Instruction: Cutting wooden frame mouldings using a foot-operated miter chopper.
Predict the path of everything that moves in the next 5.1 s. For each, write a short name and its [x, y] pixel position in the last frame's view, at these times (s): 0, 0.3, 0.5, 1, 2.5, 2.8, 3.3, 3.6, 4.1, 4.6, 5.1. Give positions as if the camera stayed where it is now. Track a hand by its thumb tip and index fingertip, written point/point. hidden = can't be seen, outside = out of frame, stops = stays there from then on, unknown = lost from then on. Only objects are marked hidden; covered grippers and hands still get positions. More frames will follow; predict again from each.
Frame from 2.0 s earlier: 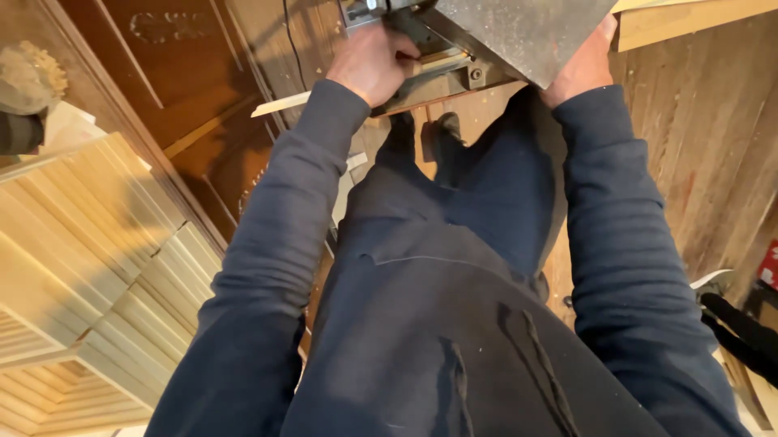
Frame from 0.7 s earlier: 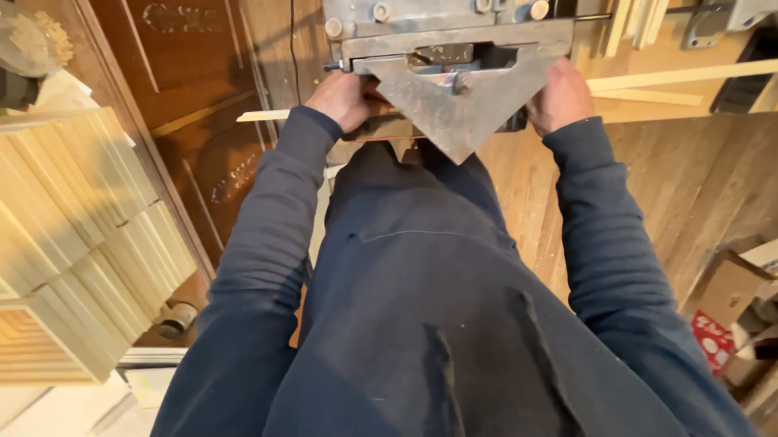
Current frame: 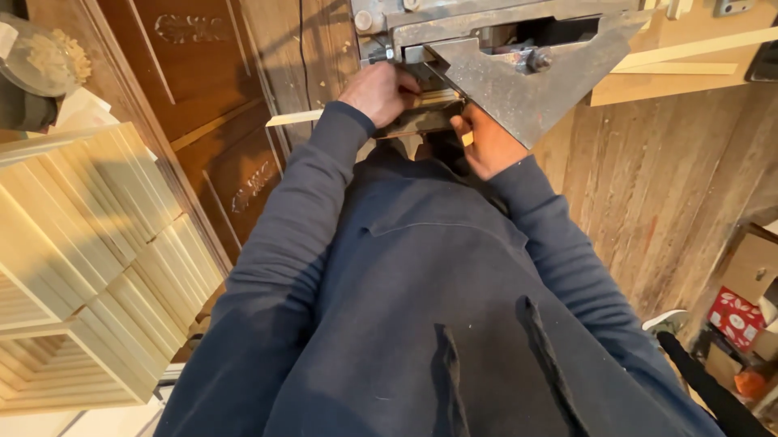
short mitered wooden strip: [377, 107] [379, 106] [378, 107] [380, 105] [378, 102] [380, 102] [373, 105] [362, 104] [358, 95] [359, 88] [369, 86]
small wooden offcut: [467, 140] [479, 126] [478, 124] [475, 129] [468, 127] [471, 175] [429, 144] [425, 136] [425, 125] [428, 114] [432, 119]
left hand: [415, 100]/[414, 91] [416, 99]/[417, 92] [418, 98]/[419, 91] [420, 97]/[418, 89] [420, 95]/[415, 86] [419, 94]/[419, 84] [416, 90]/[417, 77] [393, 103]/[383, 98] [288, 113]/[284, 98] [280, 98]/[276, 87] [172, 115]/[182, 94]
right hand: [454, 120]/[467, 119] [458, 116]/[464, 115] [466, 124]/[464, 111] [467, 124]/[465, 111] [475, 133]/[463, 110] [466, 148]/[474, 136] [423, 133]/[429, 81] [421, 128]/[421, 83] [415, 116]/[410, 82] [416, 110]/[416, 77] [422, 111]/[420, 75]

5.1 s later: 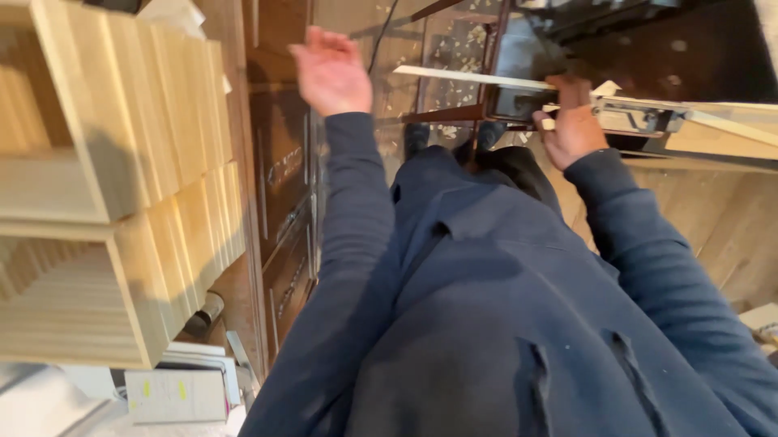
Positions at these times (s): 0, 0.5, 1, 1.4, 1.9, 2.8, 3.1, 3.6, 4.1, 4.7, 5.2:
short mitered wooden strip: [492, 80] [476, 84] [485, 80] [495, 81] [502, 84] [510, 83] [511, 85] [508, 88] [504, 85] stops
small wooden offcut: [548, 124] [520, 133] [513, 129] [517, 129] stops
left hand: [293, 51]/[313, 34] [528, 83]/[540, 63] [525, 85]/[519, 73] [494, 85]/[478, 76] [493, 84]/[471, 88] [501, 83]/[475, 87] [500, 82]/[474, 88] [496, 84]/[471, 88] [481, 86]/[467, 87] stops
right hand: [539, 115]/[552, 78] [520, 120]/[542, 78] [516, 118]/[541, 73] [517, 117]/[538, 69] [516, 110]/[536, 75] stops

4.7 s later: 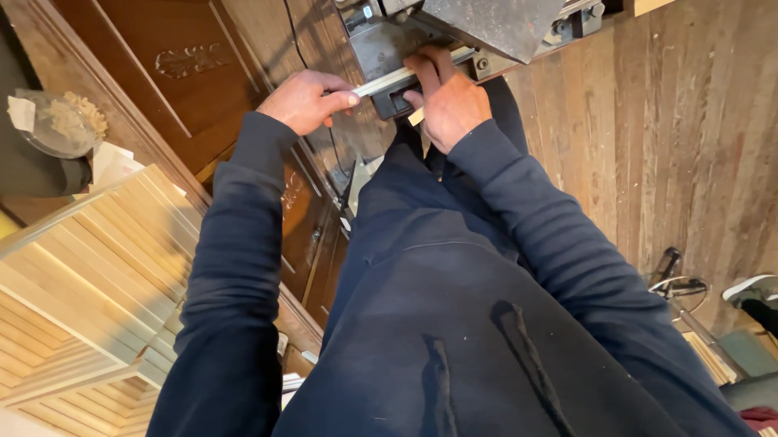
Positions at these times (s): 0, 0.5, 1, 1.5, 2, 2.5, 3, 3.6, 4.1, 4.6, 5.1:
short mitered wooden strip: [382, 84] [380, 83] [380, 71] [334, 95] [206, 122] [218, 109] [231, 74] [412, 152] [593, 162] [640, 127] [611, 128]
short mitered wooden strip: hidden hidden hidden hidden hidden hidden hidden hidden [584, 163] [691, 31] outside
small wooden offcut: [416, 117] [415, 117] [415, 103] [415, 111] [407, 123] [406, 115] [415, 108] [448, 159] [573, 195] [708, 41] outside
left hand: [355, 98]/[353, 103] [354, 97]/[353, 98] [355, 91]/[349, 102] [270, 125]/[276, 131] [220, 169]/[259, 155] [214, 133]/[255, 108] [233, 129]/[250, 106] [369, 204]/[360, 173] [497, 219]/[521, 193] [580, 179]/[604, 152] [582, 190]/[590, 163]
right hand: [408, 98]/[411, 59] [408, 98]/[411, 60] [412, 91]/[415, 60] [412, 88]/[410, 60] [417, 98]/[406, 69] [418, 91]/[405, 61] [426, 82]/[415, 69] [411, 167]/[393, 150] [541, 176]/[522, 165] [691, 30]/[677, 38] outside

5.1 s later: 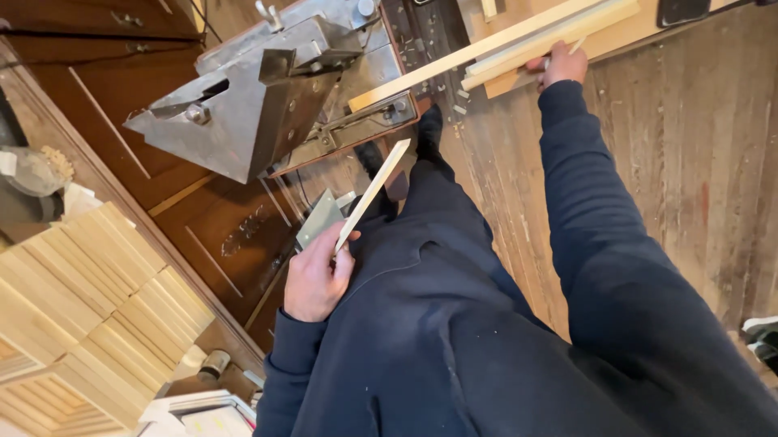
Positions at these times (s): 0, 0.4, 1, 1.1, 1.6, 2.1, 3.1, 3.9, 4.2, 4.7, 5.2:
short mitered wooden strip: [370, 197] [373, 192] [411, 206] [409, 202] [394, 136] [384, 134] [379, 121] [388, 115] [386, 115] [392, 108] [393, 105]
short mitered wooden strip: [553, 44] [550, 21] [517, 25] stops
small wooden offcut: [576, 46] [572, 30] [545, 81] [521, 78] [514, 74] [513, 56] [487, 60] [474, 56] [443, 73] stops
long wooden moulding strip: [498, 41] [498, 41] [498, 41] [517, 42] [510, 53] [512, 62] [525, 52] [540, 45] [535, 47] [538, 43] [542, 38]
left hand: [344, 247]/[349, 225] [350, 242]/[354, 219] [372, 233]/[371, 212] [378, 218]/[380, 192] [373, 163]/[364, 124] [366, 153]/[357, 128] [361, 143]/[360, 135] [372, 133]/[370, 123] [369, 132]/[367, 123] [376, 127]/[373, 126] [377, 124]/[374, 122]
right hand: [561, 41]/[551, 45] [558, 24]/[556, 24] [551, 44]/[548, 31] [523, 47]/[517, 24] [504, 61]/[511, 56] [507, 60]/[499, 64] [471, 73]/[482, 74] [463, 69]/[469, 71] [438, 83]/[434, 78] [435, 84]/[432, 78] [433, 80]/[433, 71]

